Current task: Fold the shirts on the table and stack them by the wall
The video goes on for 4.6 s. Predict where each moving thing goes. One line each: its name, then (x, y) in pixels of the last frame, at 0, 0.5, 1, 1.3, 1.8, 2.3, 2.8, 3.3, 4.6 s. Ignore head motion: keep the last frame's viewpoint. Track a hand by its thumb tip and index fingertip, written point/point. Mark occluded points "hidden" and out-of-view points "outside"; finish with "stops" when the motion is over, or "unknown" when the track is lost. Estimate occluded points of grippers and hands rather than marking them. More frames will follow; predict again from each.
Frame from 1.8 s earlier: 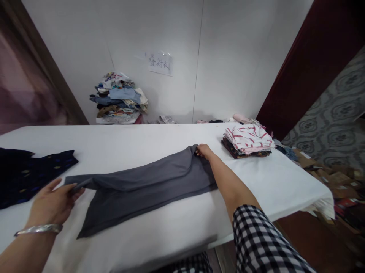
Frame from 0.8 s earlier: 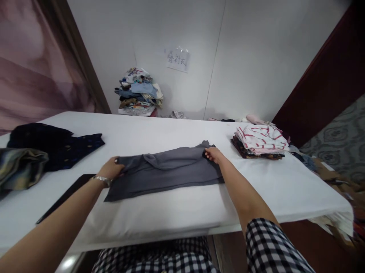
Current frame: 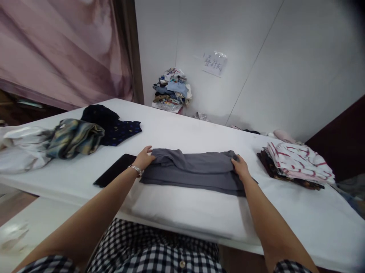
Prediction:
gray shirt: (193, 171) (191, 170) (192, 171) (192, 170) (187, 171) (187, 171) (185, 171) (189, 172) (192, 173)
left hand: (156, 158)/(152, 146) (157, 150)/(155, 138) (157, 158)/(154, 150) (165, 157)/(162, 151) (156, 157)/(152, 159) (156, 156)/(152, 159) (157, 156)/(153, 158) (155, 160)/(151, 157) (156, 159)/(148, 158)
right hand: (232, 158)/(236, 154) (230, 163)/(234, 156) (232, 168)/(233, 158) (223, 169)/(223, 162) (230, 164)/(228, 161) (224, 160)/(223, 157) (202, 168)/(204, 162) (206, 168)/(205, 161) (204, 172)/(201, 169)

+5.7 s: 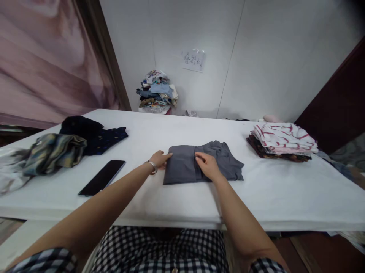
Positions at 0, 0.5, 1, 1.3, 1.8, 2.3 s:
gray shirt: (197, 164) (183, 162) (171, 164) (187, 166) (184, 164) (183, 164)
left hand: (173, 153)/(167, 153) (161, 153)/(159, 152) (162, 140)/(155, 139) (186, 150)/(183, 147) (176, 153)/(169, 148) (171, 158)/(169, 151)
right hand: (197, 159)/(193, 155) (204, 154)/(200, 152) (201, 155)/(197, 154) (206, 155)/(204, 153) (198, 162)/(198, 152) (201, 166)/(205, 157)

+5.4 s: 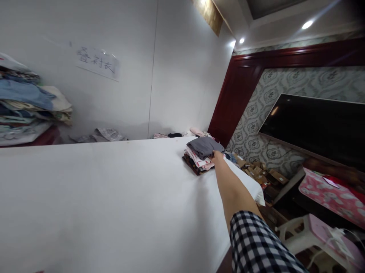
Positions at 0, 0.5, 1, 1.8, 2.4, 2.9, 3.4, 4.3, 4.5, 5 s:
blue and yellow plaid shirt: hidden hidden hidden hidden hidden hidden (50, 227) (71, 265) outside (5, 250)

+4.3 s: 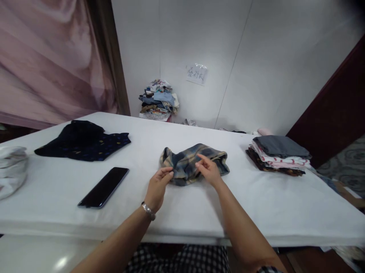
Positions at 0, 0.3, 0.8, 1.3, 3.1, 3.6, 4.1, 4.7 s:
blue and yellow plaid shirt: (193, 162) (191, 161) (193, 138) (196, 151) (193, 160) (188, 166) (191, 159) (194, 155)
left hand: (175, 172)/(172, 170) (183, 172)/(185, 166) (177, 158)/(167, 143) (185, 163)/(183, 162) unknown
right hand: (196, 165)/(195, 155) (191, 167)/(186, 163) (211, 102)/(207, 105) (194, 121)/(192, 123) (246, 164)/(242, 166) (232, 163)/(234, 160) (241, 154)/(241, 151) (215, 169)/(208, 170)

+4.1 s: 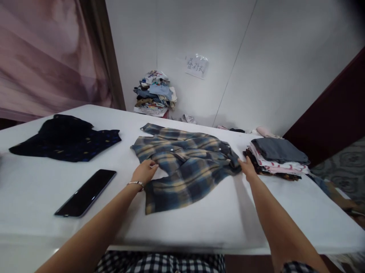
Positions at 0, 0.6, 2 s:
left hand: (157, 164)/(156, 166) (192, 180)/(194, 184) (157, 195)/(157, 190)
right hand: (238, 157)/(238, 154) (209, 176)/(202, 176) (319, 202)/(319, 193)

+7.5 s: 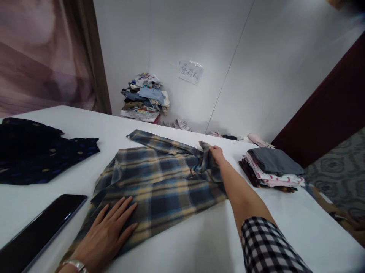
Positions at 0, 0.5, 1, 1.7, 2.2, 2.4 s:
blue and yellow plaid shirt: (160, 186) (159, 187) (164, 184) (165, 184) (162, 182) (166, 179)
left hand: (132, 224)/(138, 205) (141, 216)/(144, 200) (152, 210)/(153, 191) (135, 206)/(137, 192) (117, 236)/(141, 218) (116, 226)/(140, 212)
right hand: (208, 146)/(208, 150) (194, 195)/(190, 189) (235, 194)/(227, 181) (235, 196)/(226, 182) (240, 194)/(232, 183) (244, 194)/(235, 186)

